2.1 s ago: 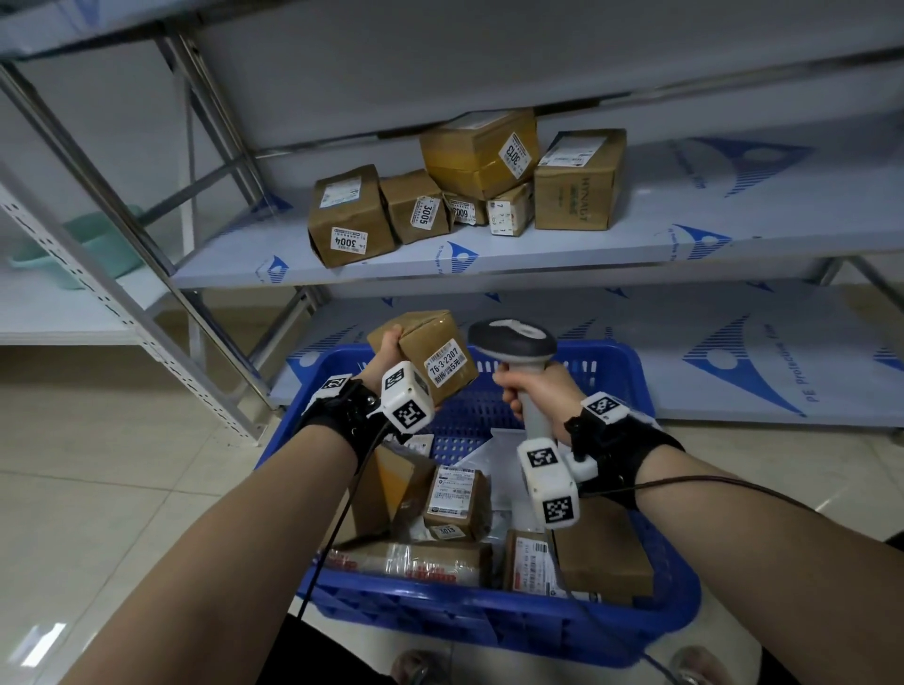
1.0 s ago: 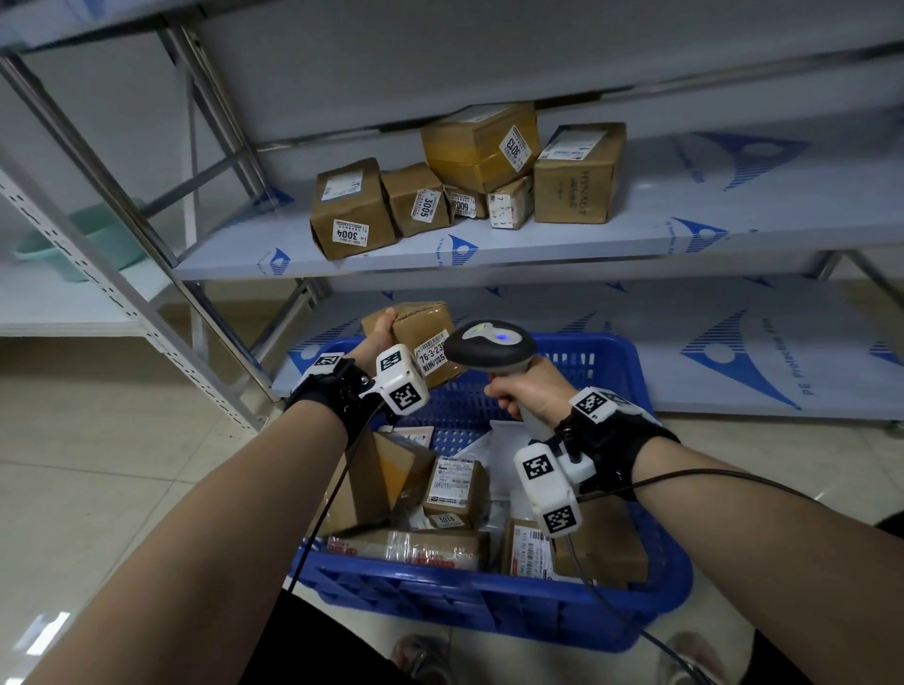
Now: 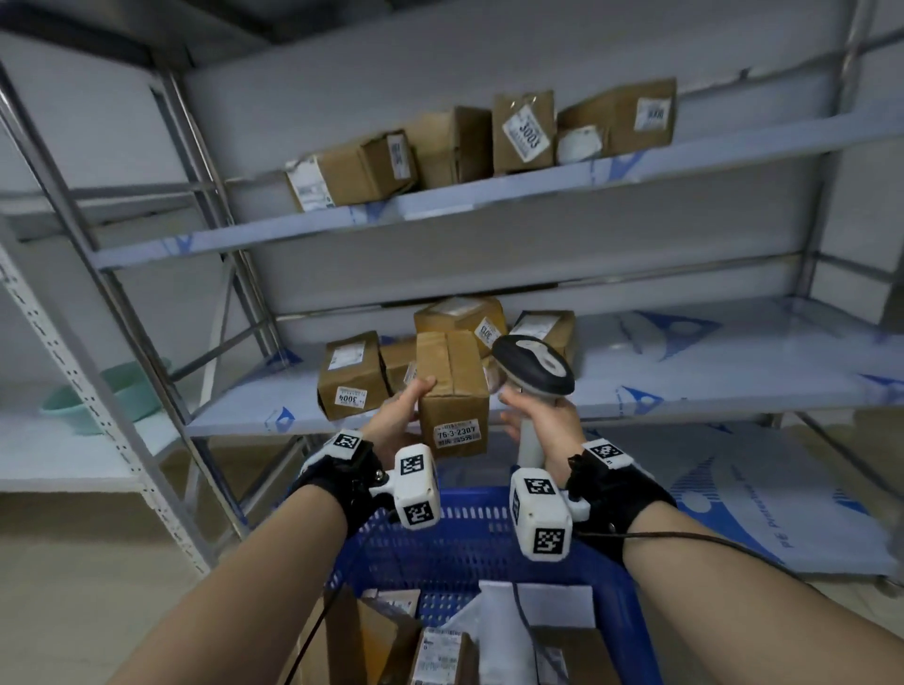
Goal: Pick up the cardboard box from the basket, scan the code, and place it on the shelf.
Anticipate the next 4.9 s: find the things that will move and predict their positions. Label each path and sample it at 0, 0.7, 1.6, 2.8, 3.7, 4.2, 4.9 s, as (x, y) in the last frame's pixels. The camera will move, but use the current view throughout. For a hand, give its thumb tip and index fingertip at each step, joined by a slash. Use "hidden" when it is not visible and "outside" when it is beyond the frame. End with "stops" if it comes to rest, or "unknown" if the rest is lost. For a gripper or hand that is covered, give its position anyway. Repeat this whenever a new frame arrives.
handheld barcode scanner: (533, 376) (578, 225) (582, 231) (579, 296) (554, 559) (583, 601) (545, 521)
small cardboard box labeled 76-3-2307: (452, 391) (466, 149) (490, 134) (541, 133) stops
flat cardboard box: (576, 658) (576, 658) (576, 658) (576, 658) (576, 658) (554, 638) (466, 530)
left hand: (432, 381)/(439, 397) (465, 158)/(423, 140) (456, 133)/(443, 119) (493, 296)/(489, 290) (486, 613)/(482, 618) (552, 680)/outside (463, 567)/(454, 541)
right hand: (500, 392)/(506, 389) (536, 246)/(547, 246) (550, 243)/(556, 246) (548, 308)/(548, 316) (531, 561)/(541, 577) (561, 605)/(575, 626) (521, 527)/(521, 543)

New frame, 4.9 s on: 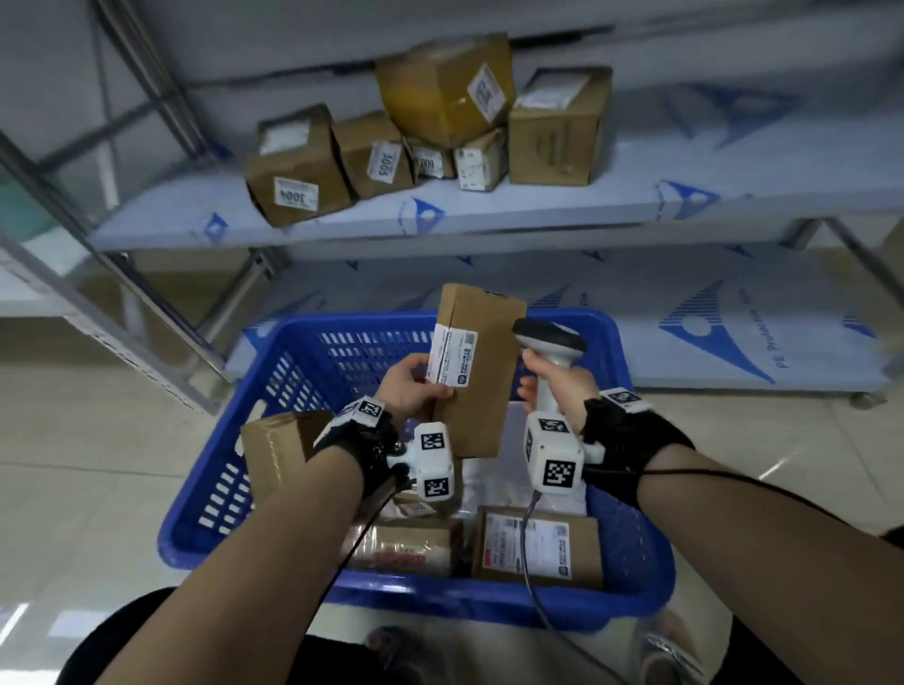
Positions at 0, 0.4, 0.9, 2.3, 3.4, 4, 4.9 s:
handheld barcode scanner: (549, 349) (558, 323) (557, 323) (483, 335) (596, 109) outside outside
flat cardboard box: (473, 370) (418, 374) (400, 385) (372, 337) outside hidden outside
left hand: (449, 396)/(439, 370) (426, 373)/(414, 347) (400, 349)/(403, 321) (392, 336)/(380, 303) (356, 119)/(362, 148) outside outside
right hand: (520, 355)/(519, 372) (525, 325)/(526, 348) (524, 327)/(529, 350) (470, 374)/(472, 383) (541, 126)/(561, 130) outside outside

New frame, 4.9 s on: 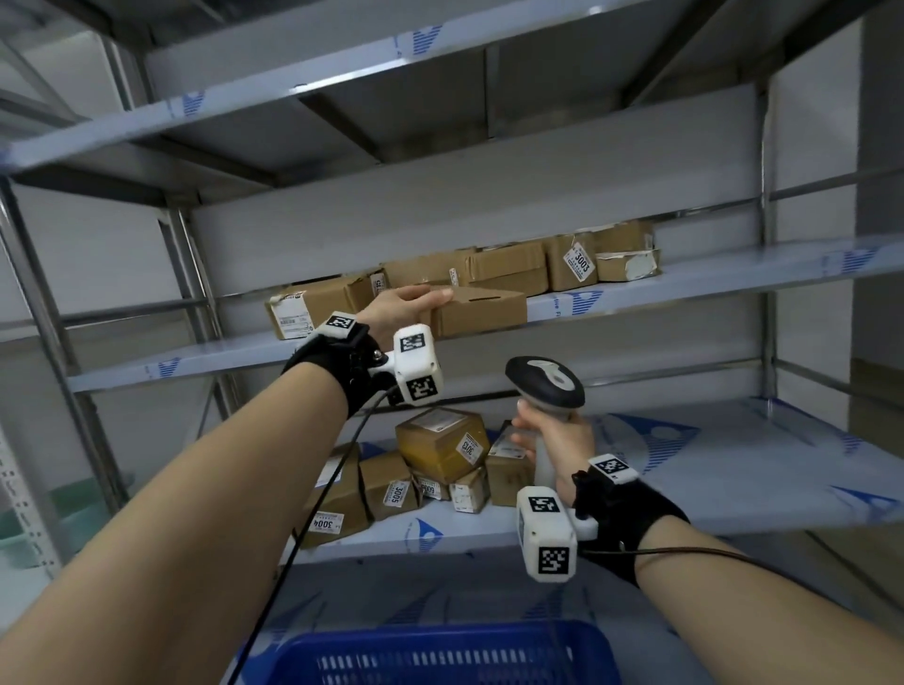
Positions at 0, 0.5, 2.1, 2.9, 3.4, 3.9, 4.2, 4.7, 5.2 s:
handheld barcode scanner: (547, 393) (548, 391) (525, 418) (517, 574) outside outside outside (503, 634) (513, 615)
flat cardboard box: (473, 309) (461, 307) (440, 305) hidden hidden hidden hidden hidden hidden
small cardboard box labeled 3013: outside outside outside outside outside outside outside (442, 673) (459, 651)
left hand: (448, 291)/(430, 288) (450, 297)/(417, 289) (433, 345)/(415, 311) (428, 593)/(431, 584) outside outside outside (437, 676)/(423, 665) (468, 667)/(444, 634)
right hand: (519, 405)/(522, 404) (521, 404)/(522, 405) (498, 430)/(501, 438) (492, 579)/(501, 605) outside outside outside (485, 647)/(489, 661) (487, 627)/(492, 634)

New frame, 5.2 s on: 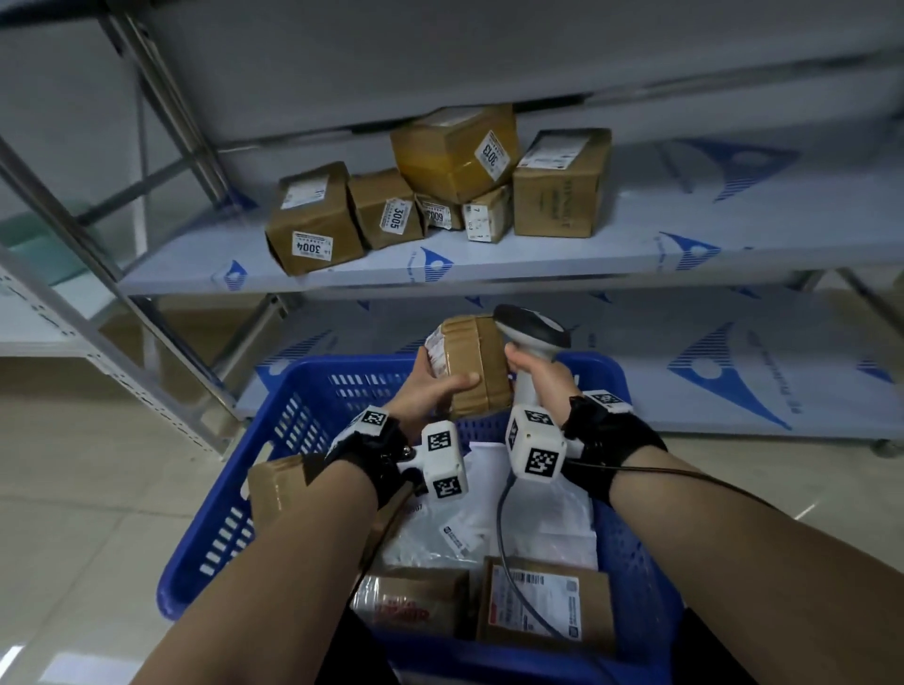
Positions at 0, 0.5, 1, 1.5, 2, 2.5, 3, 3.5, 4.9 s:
handheld barcode scanner: (531, 339) (554, 339) (546, 341) (538, 344) (540, 339) (527, 342) (521, 345) (518, 348) (472, 392)
small cardboard box labeled 3013: (470, 366) (472, 354) (468, 374) (467, 389) (476, 371) (455, 360) (461, 390) (441, 393) (414, 392)
left hand: (478, 381)/(452, 355) (456, 360)/(469, 366) (454, 361)/(459, 379) (443, 353)/(459, 400) (449, 396)/(461, 385) (428, 338)/(466, 369) (439, 350)/(454, 391) (425, 365)/(444, 390) (397, 360)/(407, 392)
right hand: (501, 348)/(504, 356) (525, 345)/(522, 358) (513, 353)/(511, 359) (508, 356)/(511, 366) (507, 361)/(521, 363) (501, 362)/(505, 367) (493, 370)/(501, 370) (493, 376)/(497, 375) (470, 431)/(473, 427)

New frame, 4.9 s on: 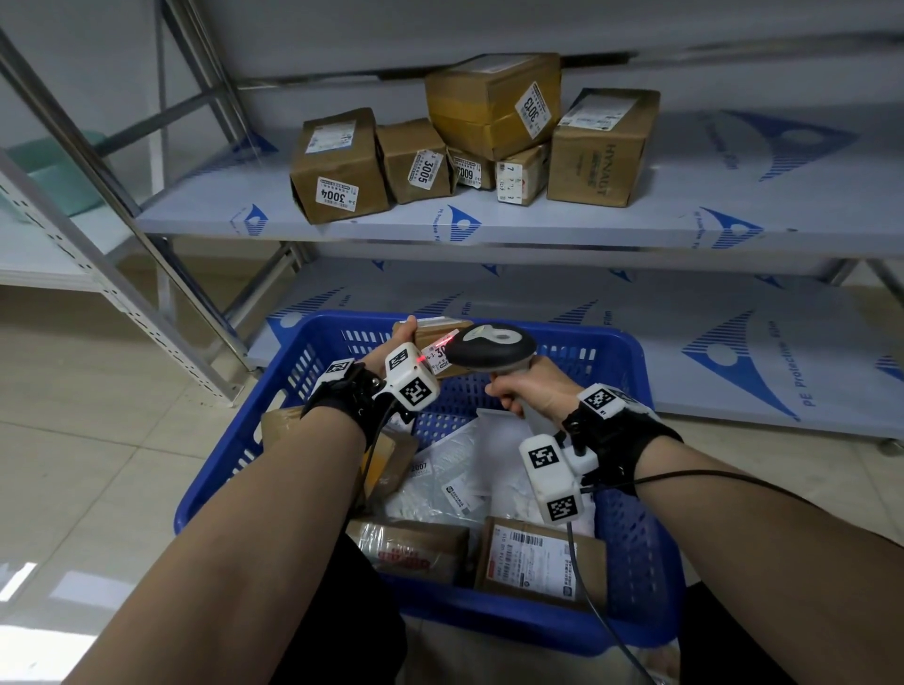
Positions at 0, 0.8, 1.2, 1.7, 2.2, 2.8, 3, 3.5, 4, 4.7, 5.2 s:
handheld barcode scanner: (493, 354) (556, 259) (643, 146) outside outside outside outside outside outside outside outside
small cardboard box labeled 3013: (441, 347) (458, 273) (508, 102) outside hidden outside outside outside outside outside outside
left hand: (418, 318)/(425, 351) (437, 280)/(444, 295) (457, 174)/(464, 184) outside outside outside outside outside outside outside (568, 5)/outside
right hand: (488, 393)/(492, 389) (522, 283)/(528, 290) (594, 165)/(593, 182) outside outside outside outside outside outside outside outside/(730, 34)

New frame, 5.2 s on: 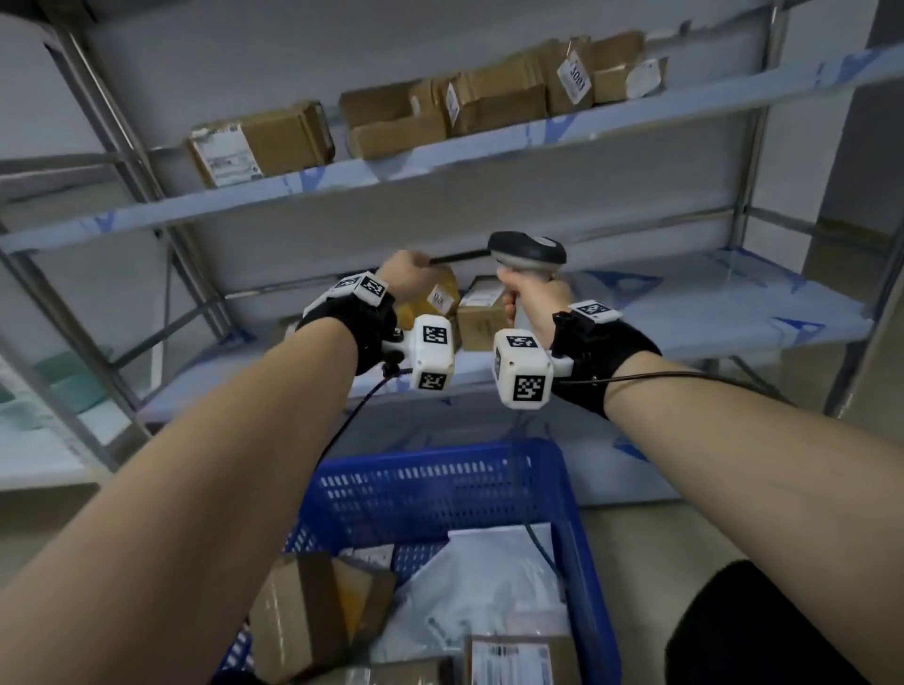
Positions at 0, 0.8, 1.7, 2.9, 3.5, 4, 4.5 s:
handheld barcode scanner: (527, 260) (423, 473) (436, 506) (463, 435) (488, 424) (500, 427) (470, 416)
large plain taped cardboard box: (298, 614) (304, 611) (389, 517) (408, 465) (401, 474) (415, 459) (399, 464)
left hand: (429, 272)/(427, 262) (330, 542)/(317, 555) (401, 530)/(390, 559) (444, 453)/(386, 445) (376, 446)/(391, 475) (401, 474)/(368, 452) (425, 464)/(389, 450)
right hand: (495, 270)/(503, 287) (406, 484)/(414, 494) (411, 505)/(428, 523) (436, 447)/(457, 454) (463, 437)/(471, 439) (465, 428)/(481, 439) (446, 412)/(433, 417)

